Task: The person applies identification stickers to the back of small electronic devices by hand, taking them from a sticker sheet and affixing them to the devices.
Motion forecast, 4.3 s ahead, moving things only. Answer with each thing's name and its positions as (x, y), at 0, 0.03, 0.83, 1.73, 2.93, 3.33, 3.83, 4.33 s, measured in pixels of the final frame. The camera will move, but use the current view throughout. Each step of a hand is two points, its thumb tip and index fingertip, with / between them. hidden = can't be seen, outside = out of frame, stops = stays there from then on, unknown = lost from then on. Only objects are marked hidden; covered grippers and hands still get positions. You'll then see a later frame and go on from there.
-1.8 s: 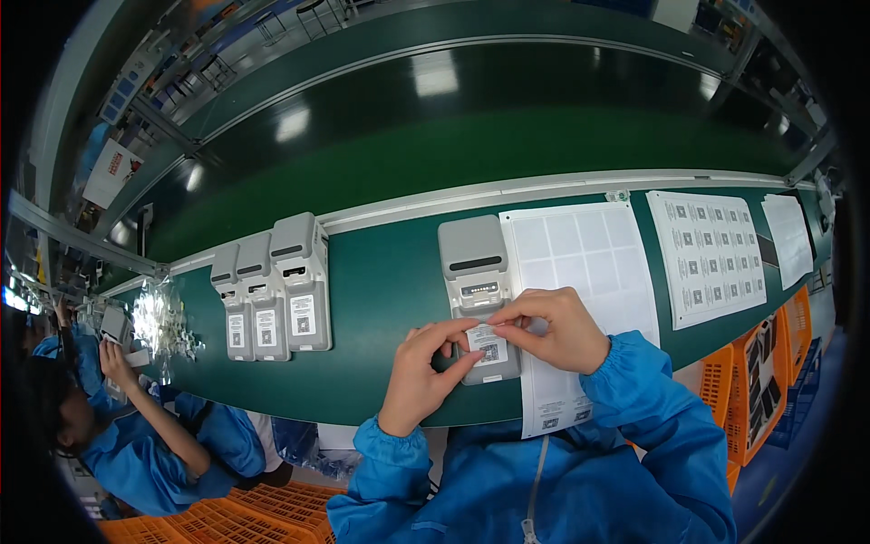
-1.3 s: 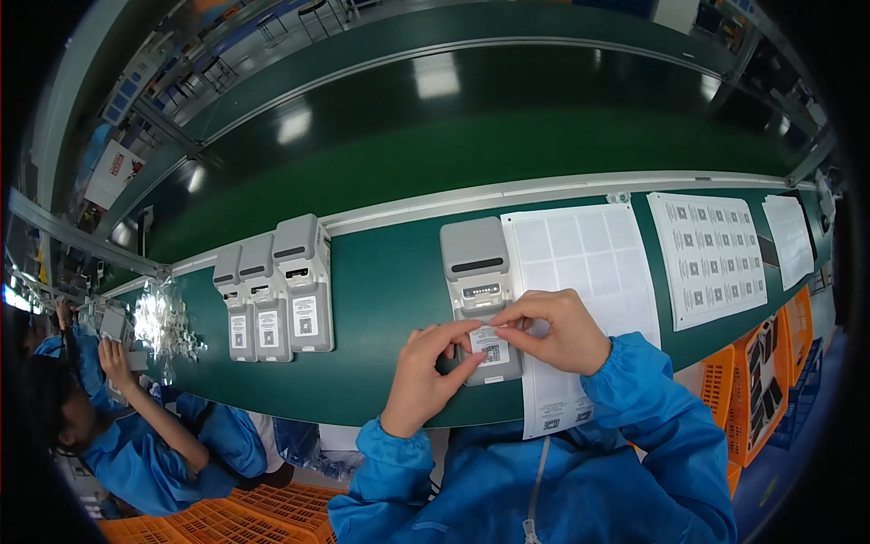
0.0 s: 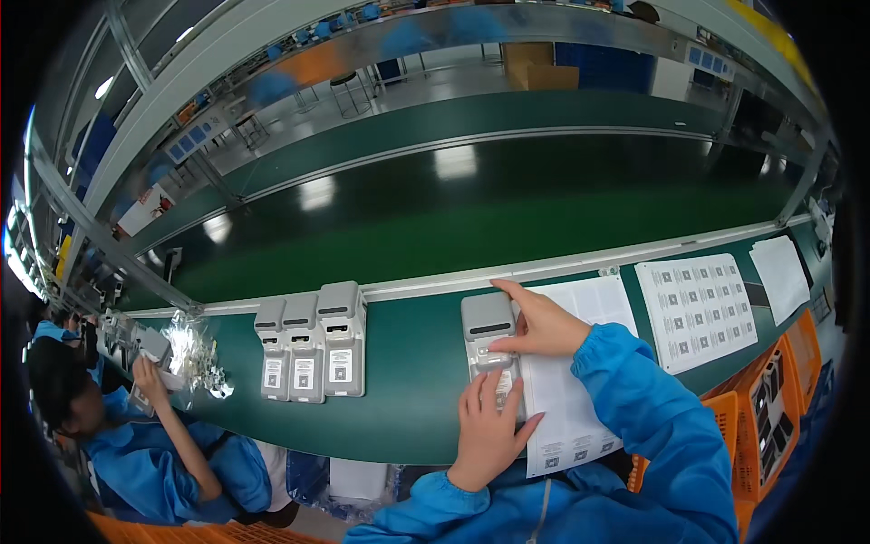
gray handheld terminal: (492, 351) (491, 353) (371, 332) hidden hidden hidden hidden hidden
gray handheld terminal: hidden hidden hidden hidden (653, 446) (653, 446) (642, 443) (631, 439)
white foam sheet: hidden hidden (701, 477) (640, 481) hidden hidden hidden hidden
left hand: (535, 416)/(520, 383) (536, 413)/(520, 381) (400, 379)/(394, 351) (571, 358)/(569, 327) (570, 348)/(570, 323) (570, 334)/(561, 311) (578, 353)/(568, 321) (554, 379)/(565, 342)
right hand: (498, 345)/(500, 290) (493, 344)/(494, 289) (362, 321)/(368, 266) (605, 541)/outside unknown

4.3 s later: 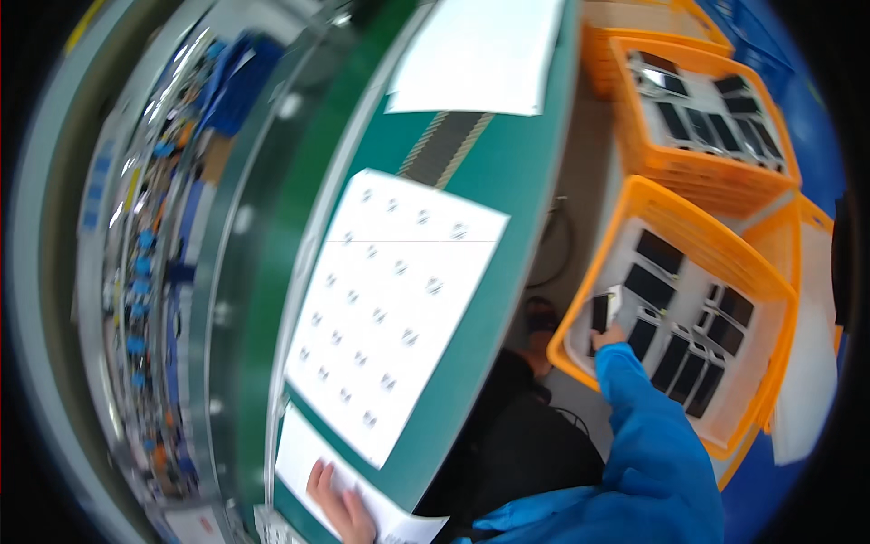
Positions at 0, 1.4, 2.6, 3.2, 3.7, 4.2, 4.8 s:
gray handheld terminal: (605, 316) (318, 518) (309, 521) stops
mostly used sticker sheet: (340, 490) (360, 471) (332, 483) (326, 485) (327, 489) (306, 513) (306, 513)
QR code sticker: hidden (437, 510) hidden hidden (424, 528) (339, 535) (350, 530)
left hand: (356, 489)/(329, 467) (330, 514)/(312, 498) (415, 526)/(388, 505) (408, 523)/(391, 507) (427, 537)/(387, 500) (341, 534)/(324, 522) (347, 537)/(327, 524)
right hand: (590, 332)/(606, 324) (419, 503)/(381, 463) (426, 515)/(389, 504) (408, 520)/(389, 515) (420, 530)/(406, 530) (328, 531)/(314, 521) (338, 526)/(331, 521)

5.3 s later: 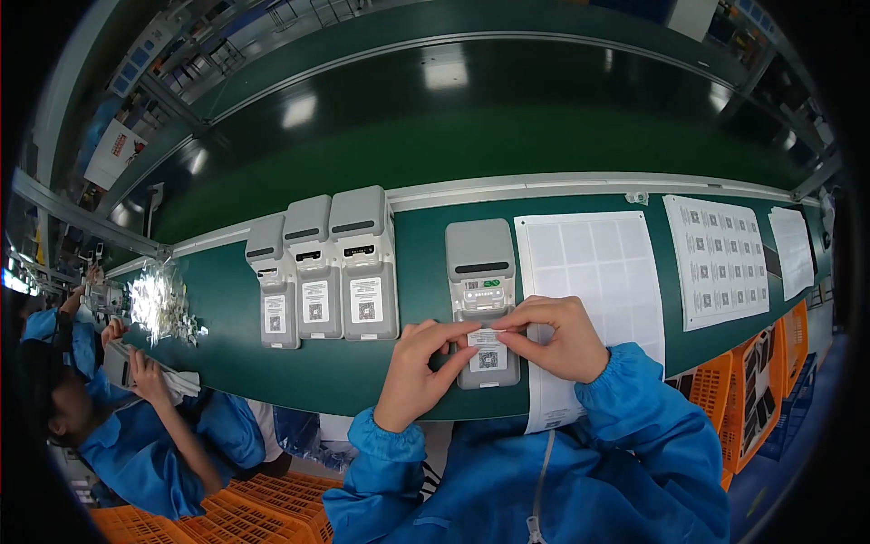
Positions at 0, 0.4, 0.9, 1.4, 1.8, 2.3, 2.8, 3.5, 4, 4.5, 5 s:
right hand: (501, 340)/(494, 327) (501, 340)/(495, 328) (501, 340)/(494, 328) (501, 340)/(495, 329) (503, 341)/(496, 329) (502, 344)/(493, 328) (503, 351)/(494, 329) (516, 282)/(504, 242) (505, 282)/(485, 249) (494, 282)/(472, 236) (489, 278)/(469, 228)

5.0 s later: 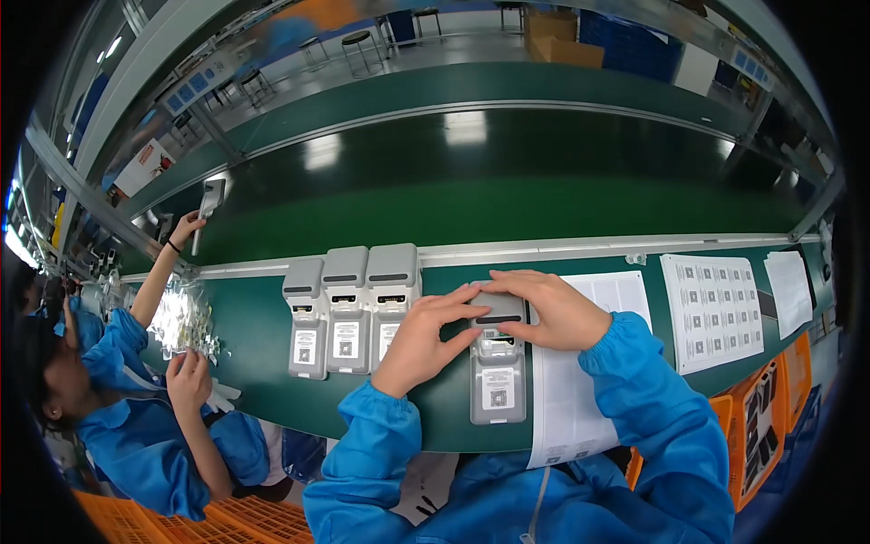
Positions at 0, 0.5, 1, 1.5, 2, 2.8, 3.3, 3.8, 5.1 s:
gray handheld terminal: (498, 354) (497, 353) (497, 353) (497, 353) (497, 353) (492, 355) (488, 355) (485, 357) (451, 318)
left hand: (478, 334)/(487, 308) (475, 334)/(484, 312) (474, 334)/(484, 312) (477, 335)/(486, 313) (474, 335)/(483, 314) (457, 323)/(475, 306) (455, 327)/(470, 303) (463, 334)/(475, 299) (462, 355)/(411, 310)
right hand: (503, 328)/(488, 284) (501, 329)/(486, 288) (501, 331)/(485, 289) (500, 331)/(485, 289) (500, 331)/(485, 290) (492, 338)/(481, 319) (492, 338)/(492, 328) (505, 342)/(494, 329) (652, 253)/(654, 249)

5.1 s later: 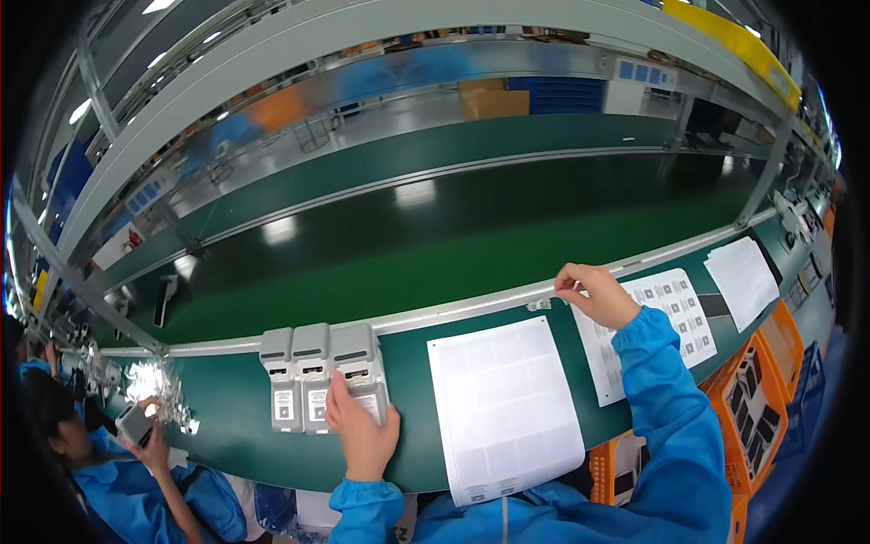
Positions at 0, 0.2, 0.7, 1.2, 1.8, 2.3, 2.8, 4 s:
gray handheld terminal: (314, 379) (319, 372) (306, 375) (269, 364) stops
gray handheld terminal: (359, 378) (358, 372) (338, 375) (313, 366) hidden hidden (287, 376) (287, 376)
gray handheld terminal: hidden hidden hidden hidden (624, 477) (614, 485) (672, 465) (427, 401)
gray handheld terminal: (281, 381) (288, 373) (285, 376) (295, 354) stops
mostly used sticker sheet: (504, 405) (504, 405) (504, 405) (504, 405) (507, 370) (485, 339) (547, 371) (519, 379)
small green protective film: (556, 291) (546, 298) (554, 298) (576, 298) hidden hidden hidden hidden
left hand: (394, 409)/(341, 373) (385, 406)/(337, 369) (368, 405)/(322, 372) (344, 391)/(317, 368) (482, 423)/(489, 380) (465, 402)/(457, 366) (545, 414)/(547, 393) (437, 414)/(412, 376)
right hand: (564, 294)/(565, 290) (548, 301)/(546, 295) (550, 306)/(552, 295) (570, 310)/(578, 296) (654, 502)/(651, 507) (598, 475)/(598, 492) (651, 478)/(654, 487) (531, 469)/(538, 424)

